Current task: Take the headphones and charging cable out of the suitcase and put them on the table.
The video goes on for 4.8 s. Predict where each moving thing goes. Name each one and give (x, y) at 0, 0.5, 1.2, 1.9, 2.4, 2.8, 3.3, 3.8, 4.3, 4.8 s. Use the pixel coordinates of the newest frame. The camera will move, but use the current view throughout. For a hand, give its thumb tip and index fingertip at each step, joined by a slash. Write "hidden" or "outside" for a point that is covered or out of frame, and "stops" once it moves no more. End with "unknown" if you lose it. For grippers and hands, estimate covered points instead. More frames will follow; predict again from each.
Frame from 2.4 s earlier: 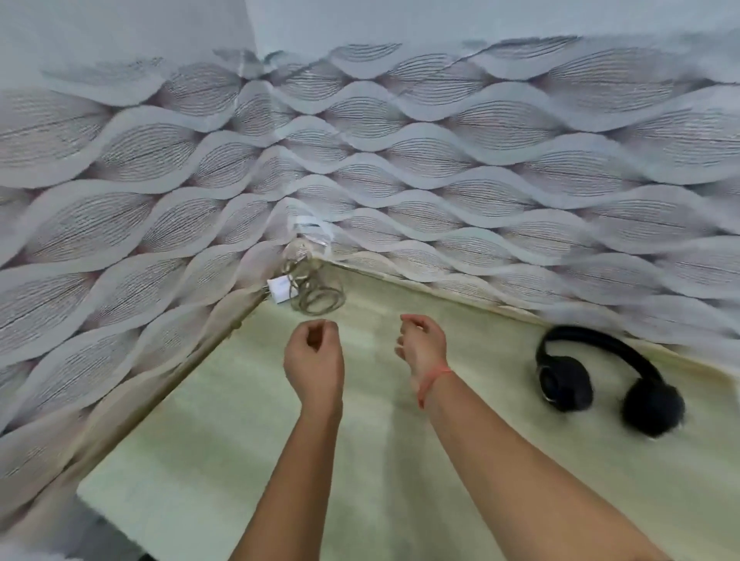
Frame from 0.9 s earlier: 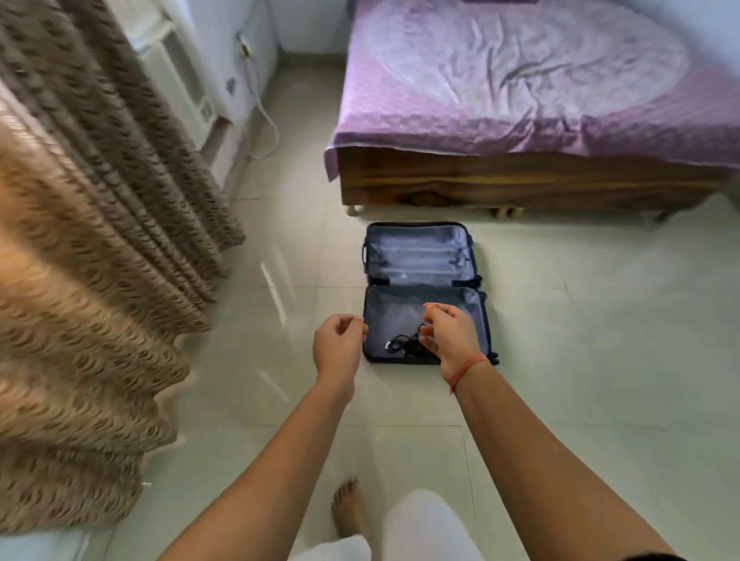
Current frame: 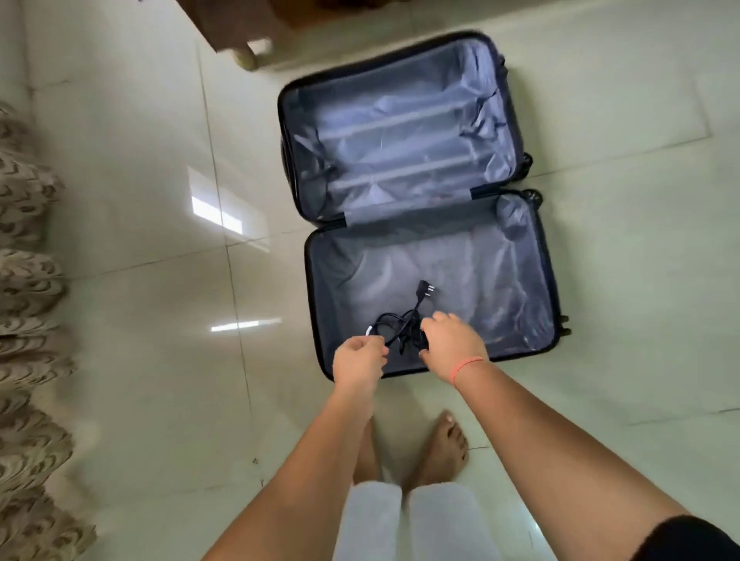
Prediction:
black charging cable with adapter: (408, 324) (405, 333) (399, 307) hidden hidden hidden hidden hidden hidden hidden
left hand: (380, 343)/(384, 346) (369, 336)/(373, 337) (340, 329)/(346, 329) unknown
right hand: (423, 344)/(424, 324) (419, 351)/(407, 319) (392, 319)/(410, 299) unknown

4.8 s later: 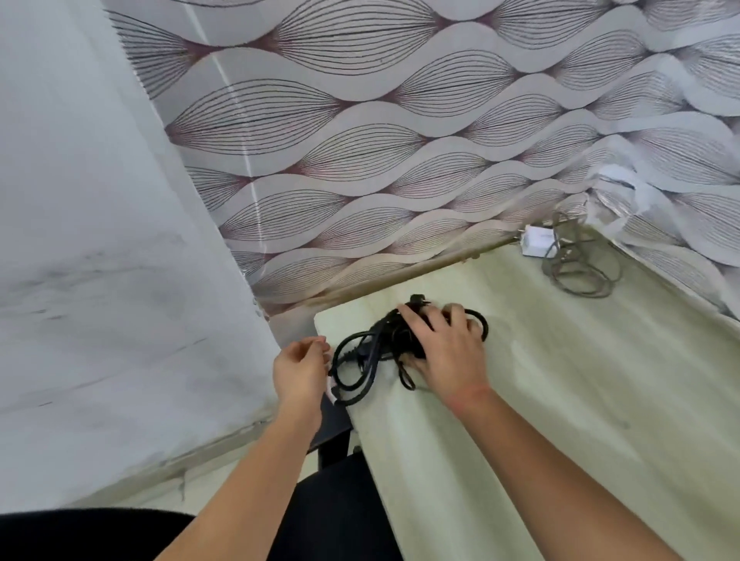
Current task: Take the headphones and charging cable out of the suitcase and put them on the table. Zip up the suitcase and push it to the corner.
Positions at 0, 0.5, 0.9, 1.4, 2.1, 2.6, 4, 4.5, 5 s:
black charging cable with adapter: (395, 338) (389, 296) (397, 292) (397, 292) hidden hidden hidden hidden hidden
left hand: (317, 347)/(327, 342) (327, 311)/(333, 305) (347, 322)/(355, 317) outside unknown
right hand: (408, 360)/(410, 309) (401, 314)/(401, 262) (408, 314)/(418, 285) unknown

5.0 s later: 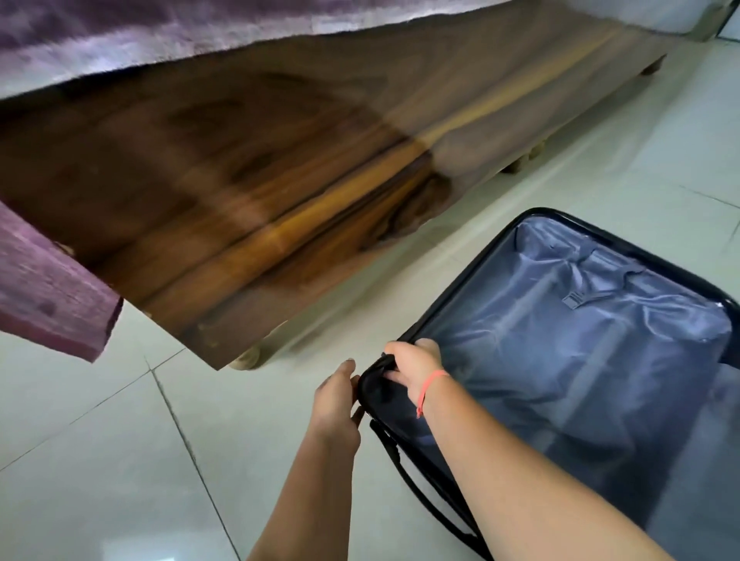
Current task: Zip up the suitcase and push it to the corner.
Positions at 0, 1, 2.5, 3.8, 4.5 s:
black hard-shell suitcase: (578, 393) outside outside outside outside

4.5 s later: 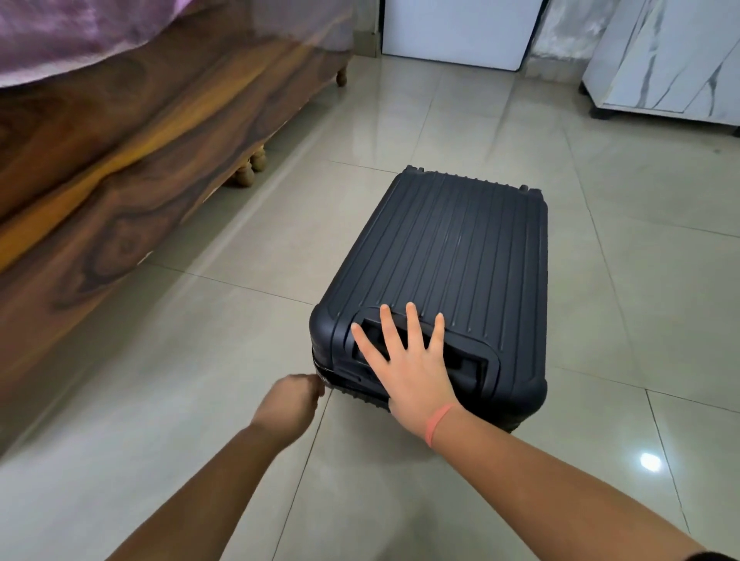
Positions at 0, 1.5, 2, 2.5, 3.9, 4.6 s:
black hard-shell suitcase: (437, 295) (431, 294) (430, 296) (430, 297) (436, 278) (435, 241)
left hand: (298, 391)/(317, 384) (475, 458)/(487, 469) (527, 427)/(526, 418) (551, 392)/(547, 349) (554, 283)/(533, 230) (551, 227)/(524, 193)
right hand: (392, 385)/(357, 317) (489, 361)/(498, 376) (540, 382)/(523, 393) (504, 456)/(508, 472) (543, 285)/(548, 291) (538, 246)/(544, 251)

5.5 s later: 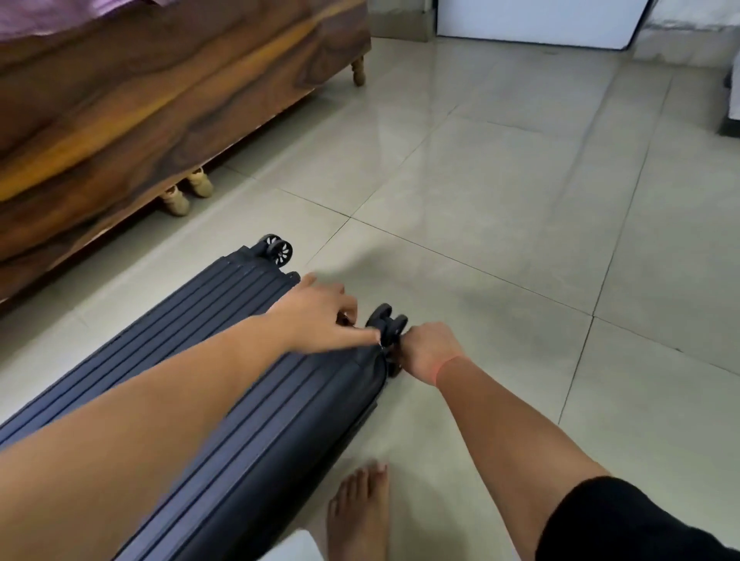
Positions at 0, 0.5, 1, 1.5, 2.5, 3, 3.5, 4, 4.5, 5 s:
black hard-shell suitcase: (208, 422) (226, 398) (238, 354) (221, 361) (226, 383) (225, 380) (201, 411) (230, 403) (230, 403) (198, 431)
left hand: (382, 332)/(355, 322) (308, 272)/(254, 253) (268, 243)/(237, 246) (223, 239)/(230, 255) (234, 287)/(230, 282) (184, 329)/(176, 320) (113, 330)/(119, 330) outside outside outside
right hand: (398, 342)/(411, 352) (403, 329)/(407, 333) (300, 256)/(309, 256) (255, 268)/(259, 259) (252, 273)/(260, 278) (213, 294)/(212, 293) (159, 316)/(155, 322) (88, 424)/(78, 412) outside outside

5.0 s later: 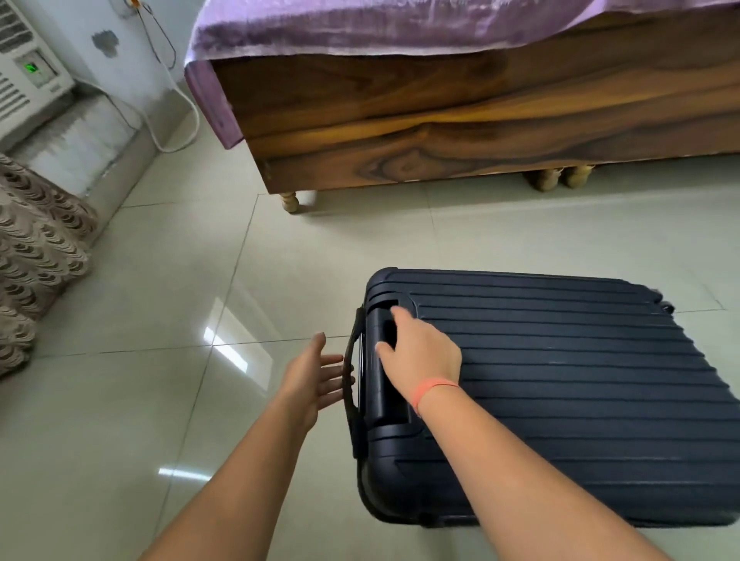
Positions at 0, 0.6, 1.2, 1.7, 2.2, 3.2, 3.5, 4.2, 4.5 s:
black hard-shell suitcase: (538, 393) (556, 400) (556, 351) hidden hidden hidden hidden hidden hidden
left hand: (324, 338)/(345, 365) (482, 4)/(560, 144) (606, 80)/(595, 106) unknown
right hand: (382, 336)/(391, 315) (712, 174)/(680, 157) outside/(734, 102) unknown

